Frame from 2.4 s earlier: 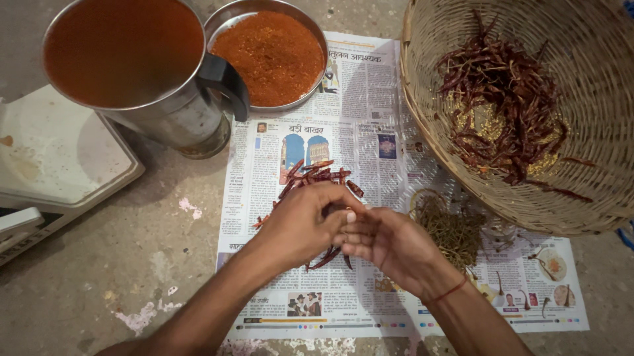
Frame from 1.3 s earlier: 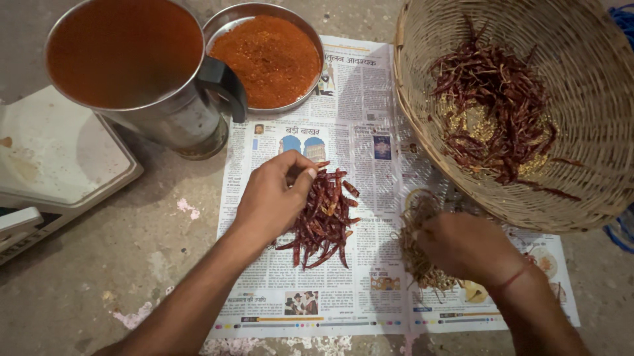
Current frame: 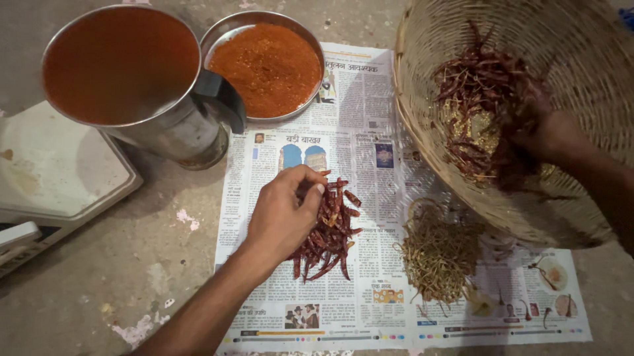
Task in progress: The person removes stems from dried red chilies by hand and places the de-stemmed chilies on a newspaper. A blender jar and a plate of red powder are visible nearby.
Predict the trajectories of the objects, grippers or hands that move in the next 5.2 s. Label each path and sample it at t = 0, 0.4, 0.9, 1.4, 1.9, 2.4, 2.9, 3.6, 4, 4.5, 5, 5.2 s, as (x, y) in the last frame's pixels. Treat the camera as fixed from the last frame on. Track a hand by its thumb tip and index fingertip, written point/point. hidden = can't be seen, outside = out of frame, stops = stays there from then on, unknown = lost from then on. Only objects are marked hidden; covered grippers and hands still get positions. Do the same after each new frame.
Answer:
pile of de-stemmed red chilies: (328, 229) (329, 251) (283, 209) (283, 215) (281, 218) (319, 259) stops
handful of dried red chilies: (520, 138) (571, 116) (574, 121) (383, 209) (377, 182) (379, 184) (376, 183) (366, 177) stops
dried red chili: hidden hidden hidden hidden hidden hidden hidden hidden (357, 201) (337, 202) (334, 210) (336, 213)
left hand: (320, 187)/(320, 185) (352, 219)/(353, 193) (342, 252)/(342, 219) (348, 248)/(353, 232) (351, 237)/(333, 176) (346, 228)/(342, 207) (367, 247)/(361, 217) (345, 223)/(349, 204) (336, 206)/(336, 179) (340, 207)/(336, 204) (340, 216)/(336, 213) (338, 217)/(336, 215)
right hand: (512, 140)/(525, 117) (556, 113)/(560, 108) (565, 118)/(560, 107) (379, 204)/(373, 194) (389, 199)/(378, 172) (401, 198)/(381, 171) (402, 204)/(386, 177) (410, 200)/(396, 190) (391, 194)/(380, 186) (361, 214)/(355, 207) (352, 219)/(348, 210) (353, 220)/(349, 215)

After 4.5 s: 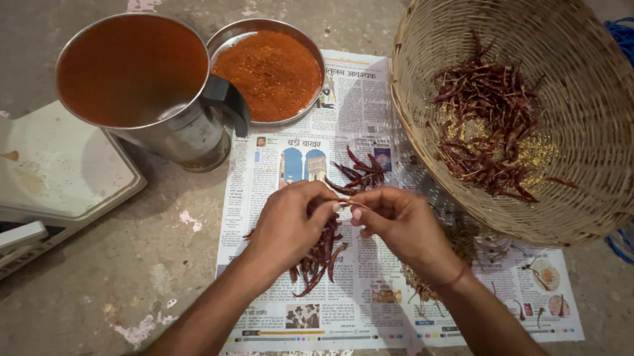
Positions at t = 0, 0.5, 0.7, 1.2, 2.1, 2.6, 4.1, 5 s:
dried red chili: (335, 202) (332, 210) (333, 213) (330, 222) hidden hidden hidden hidden
dried red chili: hidden hidden hidden hidden (366, 204) (351, 229) (327, 185) hidden
left hand: (337, 207)/(333, 204) (337, 216)/(334, 213) (336, 217)/(334, 215) (324, 217)/(328, 224) (321, 210)/(322, 210) (338, 219)/(335, 216) (322, 199)/(332, 193) (319, 174)/(327, 185)
right hand: (358, 214)/(352, 207) (349, 218)/(345, 210) (350, 220)/(346, 215) (353, 222)/(349, 225) (382, 225)/(386, 222) (342, 230)/(341, 220) (375, 217)/(354, 211) (360, 202)/(356, 192)

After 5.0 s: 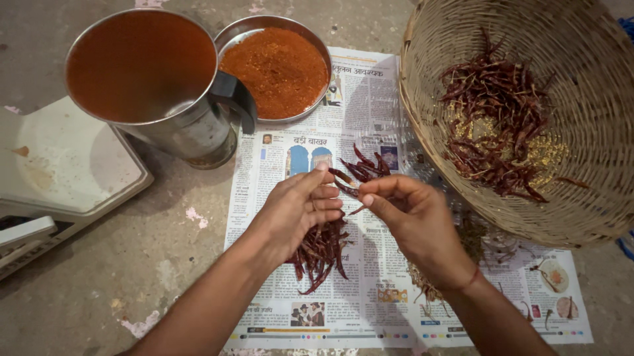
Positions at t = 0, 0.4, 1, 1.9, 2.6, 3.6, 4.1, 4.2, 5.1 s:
dried red chili: (347, 189) (337, 193) (326, 202) hidden hidden hidden hidden hidden hidden
dried red chili: hidden hidden hidden hidden (359, 194) (342, 190) (331, 181) (323, 178) (320, 190)
left hand: (325, 171)/(333, 183) (342, 194)/(341, 189) (339, 208)/(333, 198) (334, 192)/(354, 213) (324, 186)/(345, 199) (337, 186)/(346, 193) (334, 181)/(341, 194) (338, 181)/(339, 191) (350, 201)/(348, 197)
right hand: (366, 200)/(362, 190) (357, 210)/(353, 203) (361, 217)/(361, 213) (346, 226)/(338, 216) (393, 202)/(379, 203) (358, 219)/(353, 218) (352, 220)/(356, 226) (355, 219)/(364, 227) (361, 210)/(360, 203)

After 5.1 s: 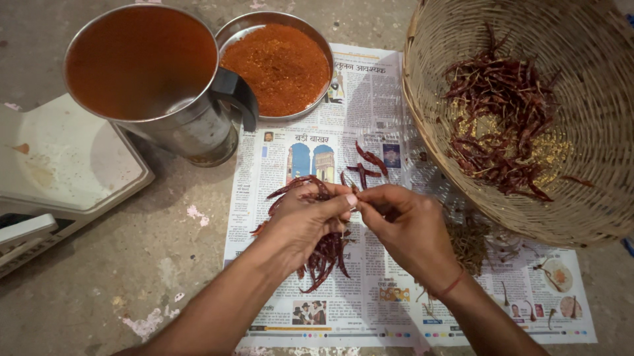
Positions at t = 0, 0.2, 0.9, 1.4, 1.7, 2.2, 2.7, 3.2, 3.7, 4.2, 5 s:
dried red chili: (321, 188) (326, 196) (334, 201) hidden hidden hidden hidden hidden hidden hidden hidden
dried red chili: hidden hidden hidden (347, 203) (343, 208) (349, 191) (341, 185) (335, 191) (326, 183) (324, 192) (325, 195)
left hand: (351, 199)/(349, 195) (350, 207)/(348, 201) (326, 183)/(345, 192) (331, 180)/(363, 193) (331, 177)/(349, 191) (324, 183)/(337, 192) (354, 204)/(352, 202) (352, 209)/(352, 210) (340, 202)/(342, 203) (353, 216)/(348, 207) (346, 211)/(345, 216)
right hand: (363, 209)/(361, 201) (361, 213)/(358, 205) (359, 219)/(357, 215) (346, 225)/(349, 219) (358, 221)/(358, 231) (364, 210)/(366, 220) (363, 209)/(362, 213) (360, 215)/(359, 223) (359, 215)/(357, 226) (358, 217)/(361, 217) (355, 221)/(353, 222)

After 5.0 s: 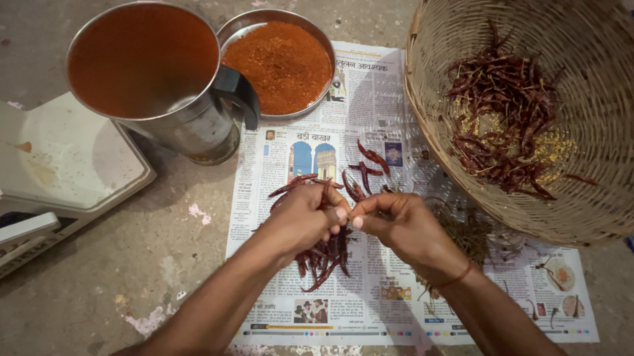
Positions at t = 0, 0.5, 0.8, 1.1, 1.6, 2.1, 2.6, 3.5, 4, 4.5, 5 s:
dried red chili: (326, 194) (318, 184) (323, 220) hidden hidden hidden hidden hidden hidden hidden hidden
small bunch of chili stems: hidden hidden hidden hidden (317, 199) (323, 204) (329, 209) (353, 226) (356, 221) (367, 210) hidden
left hand: (347, 210)/(345, 215) (336, 199)/(340, 200) (322, 160)/(336, 193) (318, 180)/(342, 189) (324, 209)/(324, 207) (314, 190)/(319, 204) (323, 199)/(344, 201) (328, 168)/(359, 185) (327, 170)/(342, 171) (330, 181)/(339, 165) (332, 188)/(338, 175)
right hand: (356, 220)/(354, 221) (371, 207)/(356, 201) (381, 200)/(359, 201) (388, 197)/(365, 203) (381, 200)/(364, 206) (381, 201)/(366, 206) (382, 199)/(358, 204) (371, 186)/(342, 205) (361, 212)/(346, 211) (370, 221)/(379, 244) (425, 229)/(434, 234)

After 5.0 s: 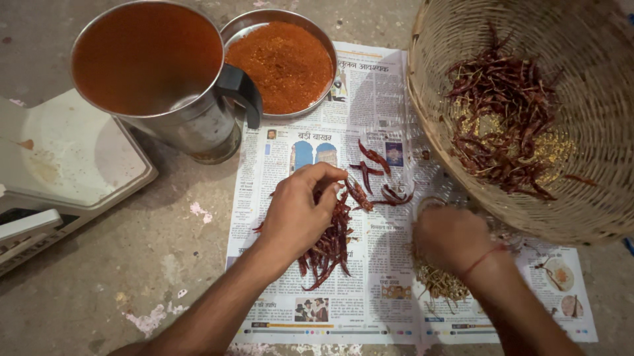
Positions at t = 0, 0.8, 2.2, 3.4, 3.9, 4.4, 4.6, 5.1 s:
left hand: (335, 186)/(341, 174) (333, 189)/(341, 179) (331, 195)/(336, 186) (331, 206)/(333, 195) (338, 205)/(339, 190) (344, 206)/(343, 201) (342, 206)/(341, 205) (329, 214)/(330, 211)
right hand: (426, 229)/(435, 234) (391, 242)/(398, 251) (378, 210)/(372, 204) (371, 215)/(362, 207) (371, 208)/(369, 202) (360, 211)/(359, 203) (348, 212)/(352, 206) (341, 220)/(345, 213)

